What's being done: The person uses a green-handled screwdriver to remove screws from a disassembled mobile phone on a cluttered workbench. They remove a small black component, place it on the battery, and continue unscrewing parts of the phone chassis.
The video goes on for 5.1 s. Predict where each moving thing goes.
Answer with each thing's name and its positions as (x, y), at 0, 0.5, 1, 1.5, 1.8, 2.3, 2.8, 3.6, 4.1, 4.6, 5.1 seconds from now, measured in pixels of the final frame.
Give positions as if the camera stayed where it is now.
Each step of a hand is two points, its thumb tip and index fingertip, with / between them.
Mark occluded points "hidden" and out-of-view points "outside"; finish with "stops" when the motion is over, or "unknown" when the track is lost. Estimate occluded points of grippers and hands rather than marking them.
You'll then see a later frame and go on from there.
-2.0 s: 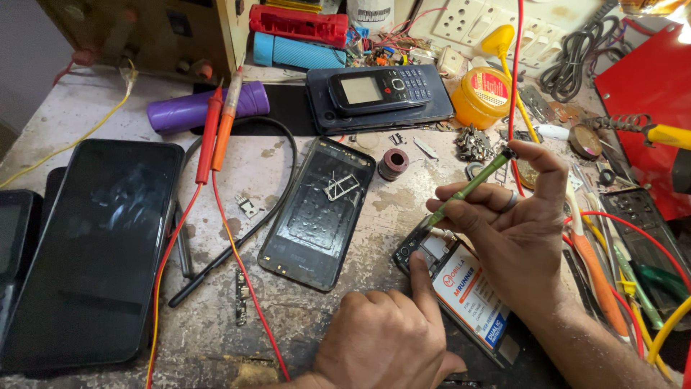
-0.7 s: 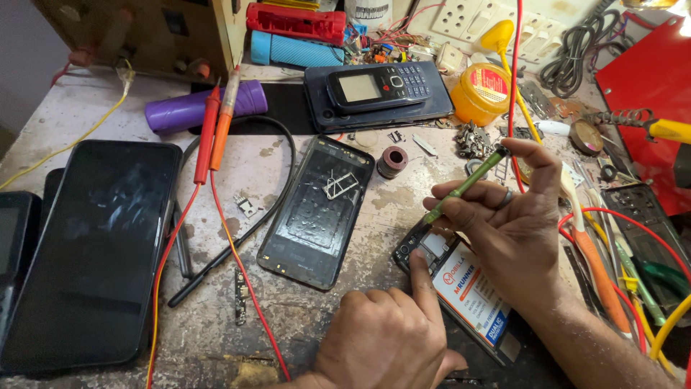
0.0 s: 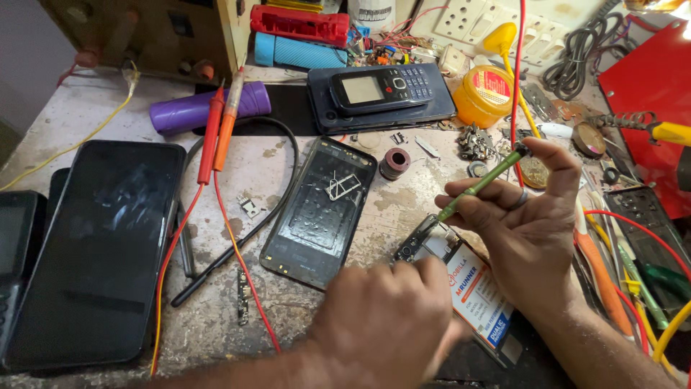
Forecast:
green-handled screwdriver: (473, 189) (497, 186) (505, 205) (501, 204) (501, 202) (469, 206) (463, 207) (447, 218) (441, 224) (440, 218) (438, 217)
left hand: (460, 341)/(411, 296) (443, 249)/(432, 225) (441, 242)/(424, 246) (438, 248)/(418, 242) (443, 285)/(398, 226) (423, 282)/(398, 262) (423, 282)/(398, 266) (403, 305)/(400, 288) (400, 307)/(396, 299) (427, 330)/(393, 285) (411, 319)/(396, 283)
right hand: (467, 203)/(517, 148) (488, 199)/(549, 144) (478, 220)/(571, 175) (477, 221)/(561, 168) (474, 219)/(558, 169) (449, 227)/(514, 175) (447, 230)/(504, 179) (432, 239)/(492, 195) (419, 243)/(463, 197) (417, 240)/(469, 191) (423, 240)/(474, 193)

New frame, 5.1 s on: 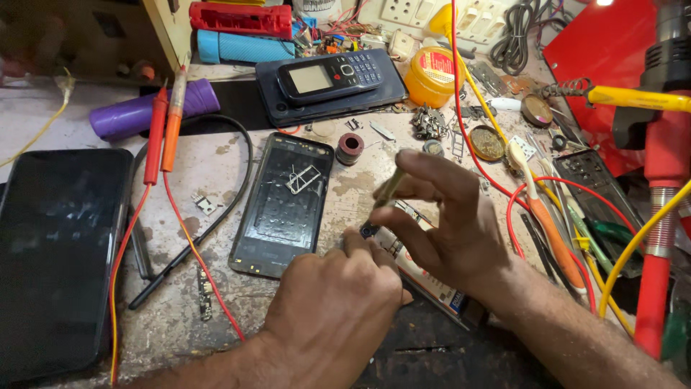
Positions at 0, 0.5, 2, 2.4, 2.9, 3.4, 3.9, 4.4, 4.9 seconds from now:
green-handled screwdriver: (388, 191) (403, 184) (402, 191) (490, 123) (450, 146) (444, 148) (457, 147) (453, 150) (461, 149)
left hand: (376, 295)/(360, 263) (403, 311)/(369, 239) (411, 318)/(365, 240) (412, 313)/(367, 248) (400, 286)/(364, 209) (387, 273)/(355, 200) (386, 270)/(363, 187) (389, 273)/(366, 195) (380, 270)/(364, 204)
right hand: (379, 217)/(415, 164) (398, 200)/(429, 153) (387, 218)/(431, 169) (459, 150)/(532, 91) (425, 167)/(482, 121) (424, 169)/(476, 125) (442, 166)/(494, 104) (442, 166)/(489, 109) (446, 165)/(499, 107)

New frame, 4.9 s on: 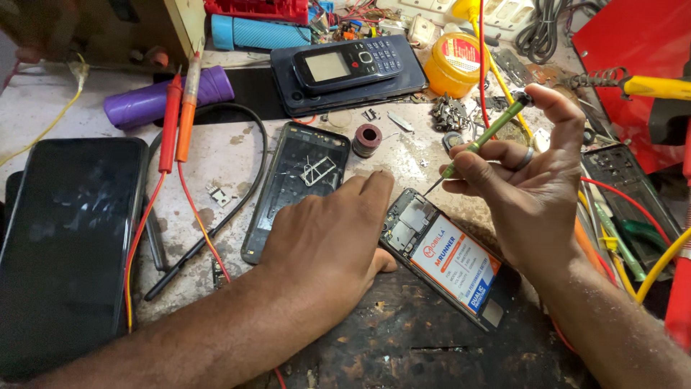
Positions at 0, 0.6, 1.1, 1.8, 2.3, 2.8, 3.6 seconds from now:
green-handled screwdriver: (480, 142) (429, 173) (426, 175) (412, 218) (417, 218) (412, 214) (407, 219)
left hand: (391, 267)/(376, 198) (379, 263)/(366, 206) (381, 262)/(371, 203) (383, 262)/(376, 186) (393, 257)/(387, 168) (388, 259)/(381, 156) (386, 261)/(380, 163)
right hand: (464, 159)/(523, 97) (418, 201)/(463, 125) (416, 202)/(458, 127) (411, 243)/(452, 195) (404, 238)/(470, 199) (396, 247)/(453, 189) (399, 242)/(452, 206)

